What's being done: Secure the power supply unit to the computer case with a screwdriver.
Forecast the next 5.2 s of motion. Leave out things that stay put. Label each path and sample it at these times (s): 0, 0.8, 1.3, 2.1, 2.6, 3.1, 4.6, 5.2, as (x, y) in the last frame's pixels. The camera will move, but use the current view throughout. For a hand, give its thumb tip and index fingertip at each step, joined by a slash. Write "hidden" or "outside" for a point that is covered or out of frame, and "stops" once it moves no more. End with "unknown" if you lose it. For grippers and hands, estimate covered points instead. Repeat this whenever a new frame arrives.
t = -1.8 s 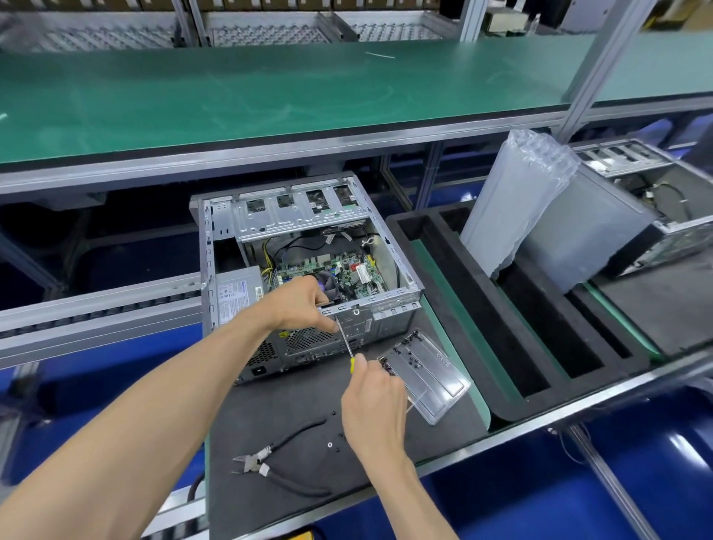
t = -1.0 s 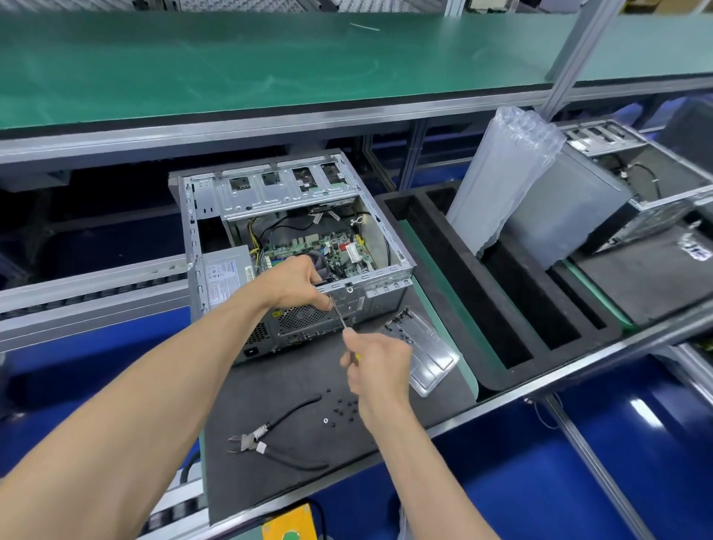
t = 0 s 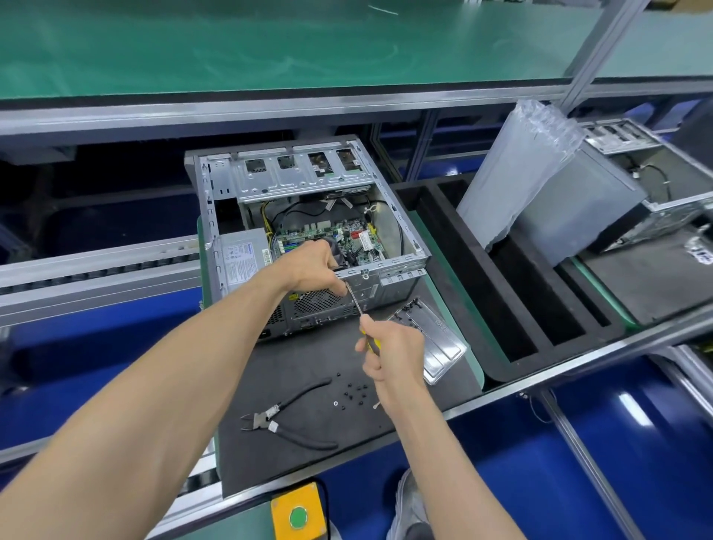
yellow-handled screwdriver: (365, 321) (363, 315) (365, 321) (365, 316) (366, 323) (363, 313) (363, 328) (314, 327)
left hand: (341, 296)/(318, 269) (340, 296)/(313, 272) (340, 296)/(316, 268) (339, 296)/(315, 269) (339, 296)/(315, 269) (339, 295)/(315, 269) (296, 297)/(298, 311) (291, 301)/(324, 287)
right hand: (362, 319)/(362, 333) (365, 318)/(362, 333) (366, 316)/(359, 331) (365, 315)/(368, 327) (364, 314)/(359, 332) (368, 312)/(364, 332) (341, 333)/(351, 346) (307, 332)/(317, 333)

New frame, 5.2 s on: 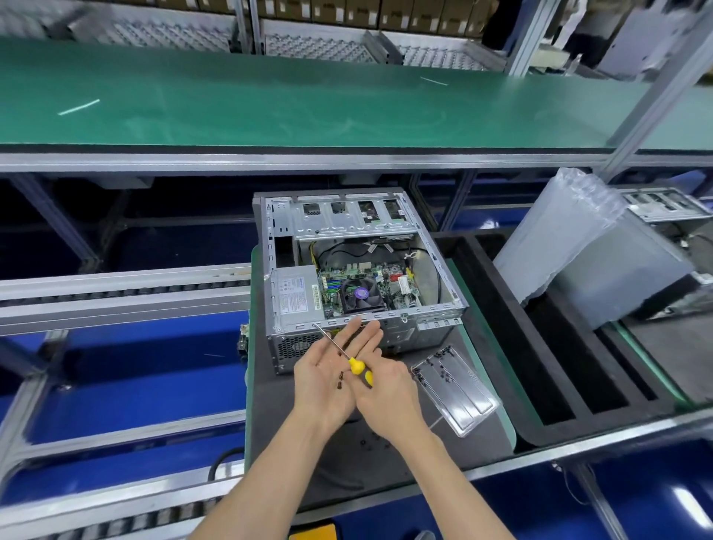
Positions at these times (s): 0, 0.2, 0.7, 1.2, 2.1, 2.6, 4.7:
yellow-handled screwdriver: (354, 363) (349, 368) (377, 351) (351, 377) (372, 395) (364, 398) (346, 390)
left hand: (336, 336)/(366, 326) (337, 335)/(367, 330) (357, 365)/(361, 354) (323, 334)/(330, 331) (316, 289)/(328, 308) (359, 303)/(349, 309) (356, 310)/(353, 309)
right hand: (347, 367)/(356, 369) (345, 373)/(351, 371) (361, 367)/(366, 370) (355, 380)/(346, 392) (372, 398)/(364, 408) (365, 395)/(359, 406) (347, 394)/(342, 404)

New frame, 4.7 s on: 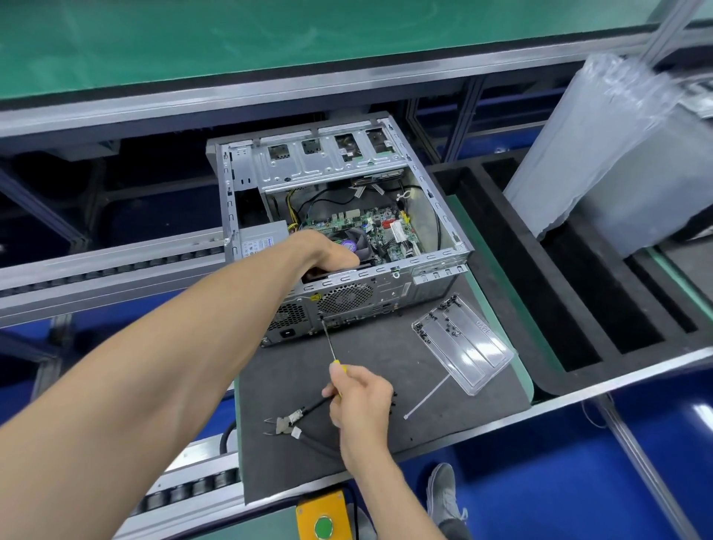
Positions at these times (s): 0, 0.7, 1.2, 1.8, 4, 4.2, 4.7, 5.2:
left hand: (340, 269)/(336, 268) (336, 266)/(334, 267) (339, 266)/(335, 272) (345, 284)/(334, 282) (339, 271)/(332, 274) (343, 275)/(334, 280) stops
right hand: (337, 366)/(332, 377) (329, 371)/(339, 370) (337, 359)/(342, 367) (340, 357)/(337, 375) (336, 358)/(347, 367) (346, 349)/(340, 384) (343, 354)/(345, 383) (337, 356)/(339, 371)

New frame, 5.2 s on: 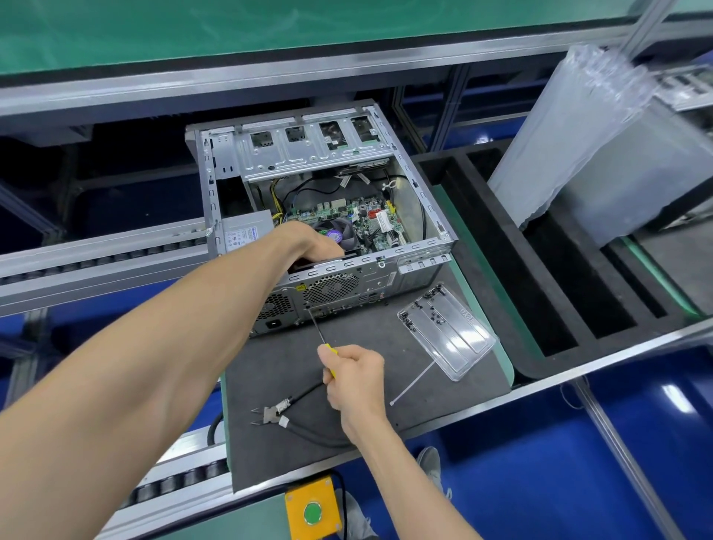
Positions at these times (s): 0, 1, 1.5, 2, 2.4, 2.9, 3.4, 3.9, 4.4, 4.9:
yellow-handled screwdriver: (328, 347) (342, 348) (325, 357) (316, 352) (341, 316) (306, 343) (314, 349) (320, 339) (317, 332) (321, 332)
left hand: (330, 268)/(320, 269) (289, 270)/(300, 279) (282, 311)/(325, 295) (305, 321)/(324, 323) (309, 322)/(322, 311) (276, 305)/(288, 297) (290, 299)/(300, 293) (310, 302)/(322, 293) (296, 303)/(311, 300) (293, 289)/(302, 260)
right hand: (324, 346)/(326, 361) (336, 347)/(337, 357) (306, 362)/(325, 368) (302, 359)/(316, 370) (305, 315)/(304, 331) (309, 347)/(305, 367) (314, 349)/(314, 379) (317, 334)/(310, 364) (319, 332)/(313, 352) (326, 331)/(321, 361)

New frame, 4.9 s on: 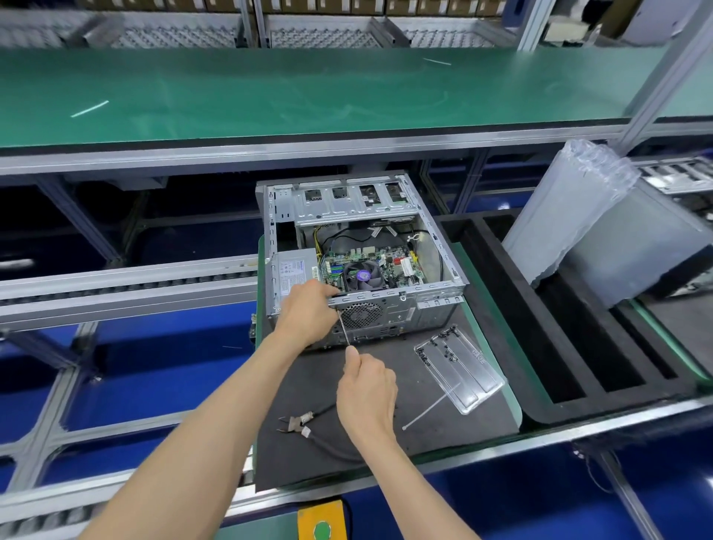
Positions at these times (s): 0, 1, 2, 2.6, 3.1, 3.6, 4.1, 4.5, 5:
yellow-handled screwdriver: (350, 346) (348, 345) (351, 350) (349, 344) (347, 347) (346, 350) (346, 348) (349, 345) (376, 352)
left hand: (329, 311)/(338, 289) (334, 315)/(337, 294) (332, 312)/(334, 297) (333, 312)/(336, 295) (334, 313)/(335, 293) (333, 312)/(336, 294) (333, 311)/(336, 295) (332, 312)/(335, 299) (320, 321)/(358, 317)
right hand: (355, 345)/(348, 373) (355, 342)/(350, 368) (343, 349)/(353, 359) (350, 342)/(344, 367) (360, 341)/(338, 367) (359, 342)/(336, 368) (353, 342)/(337, 364) (349, 345)/(342, 365) (360, 349)/(371, 364)

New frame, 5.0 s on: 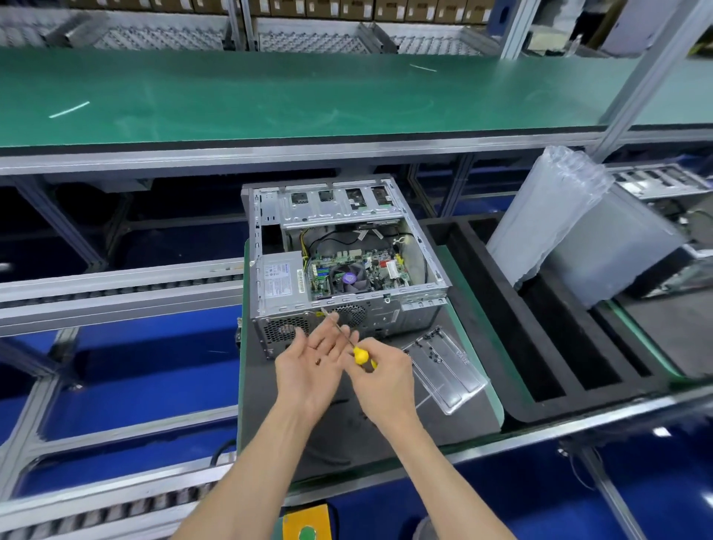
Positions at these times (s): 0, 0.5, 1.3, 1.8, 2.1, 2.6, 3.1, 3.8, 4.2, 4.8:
yellow-handled screwdriver: (360, 354) (377, 355) (397, 340) (378, 355) (378, 355) (382, 362) (391, 367) (382, 366) stops
left hand: (304, 324)/(342, 319) (360, 328)/(382, 337) (376, 349)/(386, 341) (348, 319)/(355, 316) (348, 317)/(353, 315) (366, 315)/(366, 324) (390, 308)/(365, 301) (390, 309)/(362, 309) (391, 309)/(366, 309) (390, 307)/(369, 301)
right hand: (344, 352)/(354, 366) (364, 362)/(367, 372) (382, 346)/(382, 360) (379, 354)/(365, 364) (380, 354)/(366, 365) (378, 360)/(373, 372) (390, 365)/(383, 376) (381, 361)/(379, 369) (378, 365)/(380, 382) (390, 360)/(372, 383)

